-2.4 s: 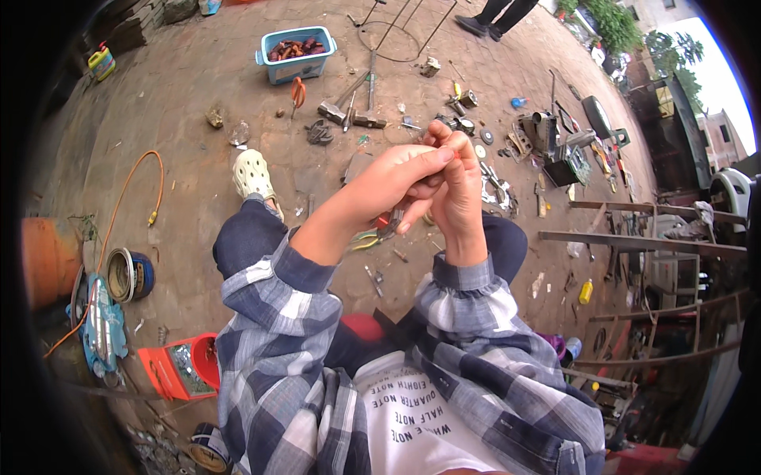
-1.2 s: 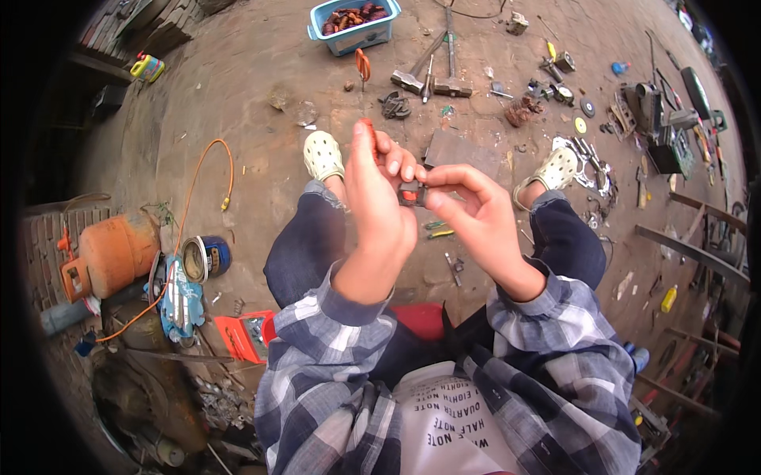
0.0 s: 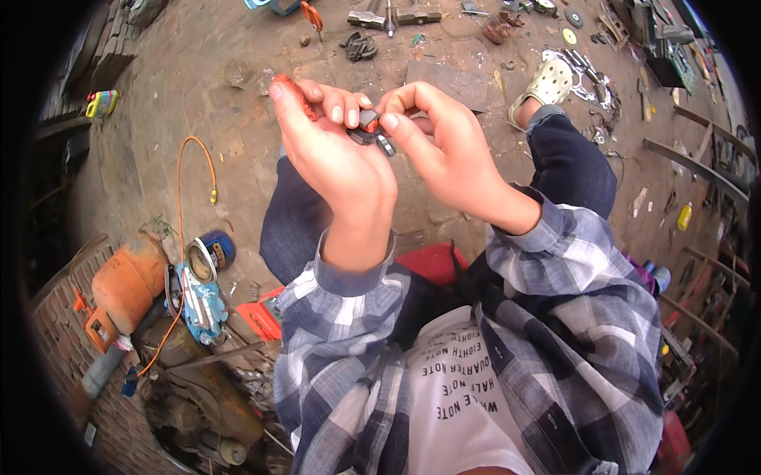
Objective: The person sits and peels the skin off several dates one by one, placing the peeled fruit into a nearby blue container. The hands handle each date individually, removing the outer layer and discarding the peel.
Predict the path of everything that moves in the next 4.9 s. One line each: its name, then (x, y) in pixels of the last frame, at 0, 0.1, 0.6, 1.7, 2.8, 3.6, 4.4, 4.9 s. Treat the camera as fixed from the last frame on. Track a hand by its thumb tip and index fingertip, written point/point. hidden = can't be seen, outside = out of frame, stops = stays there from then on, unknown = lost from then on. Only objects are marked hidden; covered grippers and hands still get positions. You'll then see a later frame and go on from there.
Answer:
orange copper wire bundle: (295, 97) (292, 96) (284, 96) (287, 98) (304, 75) (217, 130) (213, 132) hidden
small black coil bobbin with copper winding: (365, 126) (365, 124) (361, 132) (361, 137) (389, 160) stops
left hand: (269, 92)/(315, 101) (267, 92)/(311, 102) (260, 90)/(306, 99) (261, 91)/(309, 102) (278, 67)/(323, 80) (199, 116)/(234, 135) (197, 113)/(227, 131) (187, 100)/(225, 119)
right hand: (386, 124)/(394, 121) (389, 117)/(396, 116) (386, 122)/(400, 114) (398, 146)/(401, 127) (462, 72)/(458, 72) (446, 151)/(452, 154) (447, 149)/(442, 156) (490, 135)/(485, 146)

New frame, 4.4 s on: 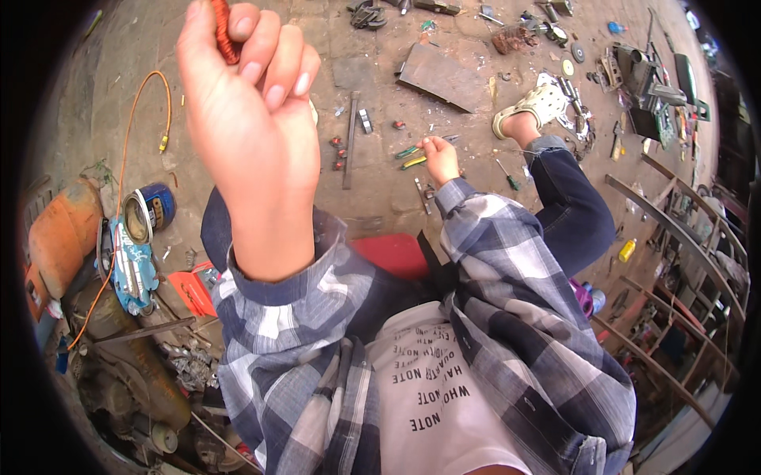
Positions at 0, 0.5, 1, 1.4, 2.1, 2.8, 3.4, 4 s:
orange copper wire bundle: (224, 30) hidden hidden hidden outside (484, 96) (503, 161) (494, 145)
left hand: outside/(246, 33) outside/(249, 15) outside/(288, 4) outside outside (505, 99)/(483, 124) (523, 180)/(512, 155) (514, 164)/(487, 155)
right hand: (423, 140)/(416, 146) (500, 138)/(490, 147) (670, 177)/(645, 173) (702, 185)/(677, 160) (671, 173)/(646, 162) (537, 122)/(535, 119) (536, 140)/(544, 132) (539, 126)/(548, 118)

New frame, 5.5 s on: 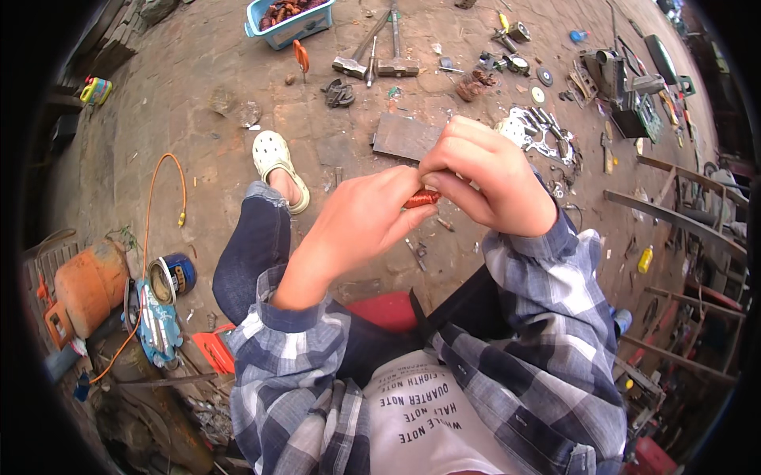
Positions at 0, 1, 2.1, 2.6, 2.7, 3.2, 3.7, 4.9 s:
orange copper wire bundle: (420, 198) (364, 148) (377, 145) (376, 141) (371, 141) (360, 140) (351, 133) (333, 127)
left hand: (428, 211)/(411, 194) (352, 144)/(366, 177) (371, 140)/(389, 157) (364, 137)/(388, 159) (355, 135)/(383, 159) (342, 132)/(370, 152) (333, 132)/(366, 138) (325, 132)/(348, 137)
right hand: (435, 180)/(435, 170) (400, 160)/(389, 139) (391, 173)/(399, 166) (386, 172)/(393, 160) (383, 172)/(387, 158) (388, 186)/(373, 158) (381, 183)/(374, 152) (372, 172)/(363, 168)

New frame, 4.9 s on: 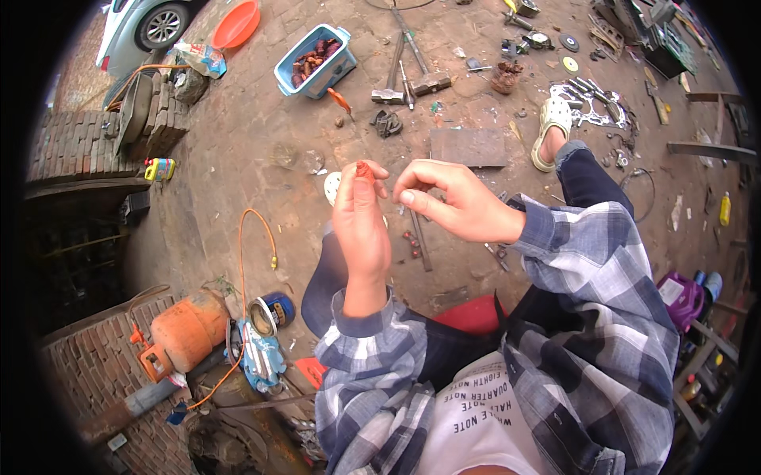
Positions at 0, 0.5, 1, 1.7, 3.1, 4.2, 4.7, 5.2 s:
orange copper wire bundle: (363, 171) (433, 203) (402, 176) (400, 172) (416, 150) (445, 111) (441, 126) (438, 123)
small black coil bobbin with copper winding: hidden hidden hidden hidden hidden hidden (438, 206) (427, 255)
left hand: (357, 177)/(379, 175) (438, 211)/(437, 205) (411, 178)/(395, 168) (376, 157)/(411, 175) (407, 158)/(411, 148) (434, 170)/(441, 177) (439, 180)/(448, 184) (442, 183)/(453, 186)
right hand: (405, 198)/(400, 195) (426, 181)/(429, 190) (431, 182)/(423, 175) (425, 165)/(424, 151) (431, 151)/(422, 152) (452, 123)/(453, 109) (445, 141)/(444, 121) (441, 131)/(445, 112)

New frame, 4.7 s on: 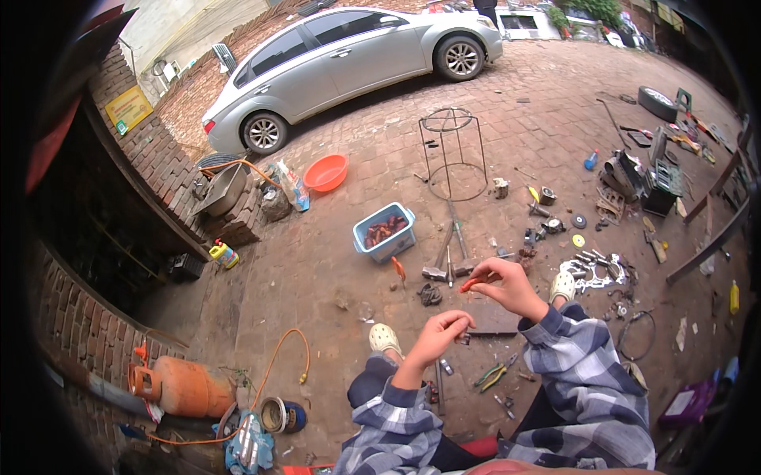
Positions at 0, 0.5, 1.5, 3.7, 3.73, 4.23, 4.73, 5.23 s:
orange copper wire bundle: (471, 284) (469, 283) (472, 286) (508, 262) (508, 263) (506, 269) (514, 253) (519, 256)
small black coil bobbin with copper winding: (463, 338) (450, 371) (458, 363) (469, 316) (469, 316) (454, 307) (431, 302) (446, 326)
left hand: (465, 321)/(471, 325) (467, 322)/(474, 326) (468, 319)/(475, 328) (486, 327)/(477, 307) (485, 327)/(475, 307) (445, 298)/(458, 300) (414, 296)/(435, 285) (458, 330)/(454, 326)
right hand: (472, 293)/(472, 281) (470, 288)/(474, 277) (478, 288)/(480, 278) (516, 259)/(504, 263) (515, 259)/(503, 264) (519, 264)/(499, 271) (525, 252)/(508, 255) (530, 244)/(509, 248)

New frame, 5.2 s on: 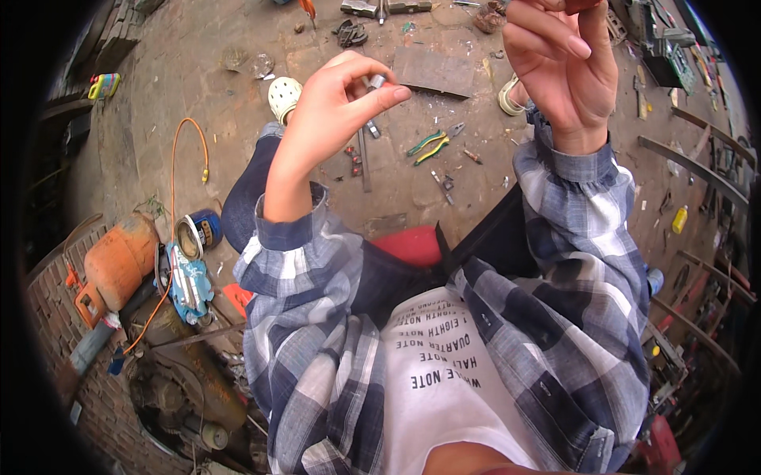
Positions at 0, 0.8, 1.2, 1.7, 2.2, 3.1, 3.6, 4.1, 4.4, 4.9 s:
orange copper wire bundle: (579, 4) (544, 9) (544, 1) (538, 2) (593, 1) outside outside hidden hidden hidden
small black coil bobbin with copper winding: (375, 82) (337, 46) (339, 44) (332, 53) hidden hidden (441, 94) (429, 70) (426, 76) (426, 82)
left hand: (398, 91)/(390, 83) (338, 45)/(327, 36) (321, 42)/(330, 38) (304, 46)/(328, 45) (343, 43)/(356, 60) (448, 114)/(450, 110) (446, 106)/(457, 83) (442, 89)/(445, 57) (435, 91)/(445, 62) (433, 88)/(417, 72)
right hand: (608, 1)/outside (568, 4)/outside (562, 7)/outside (560, 9)/outside (608, 9)/outside outside (665, 11)/outside unknown

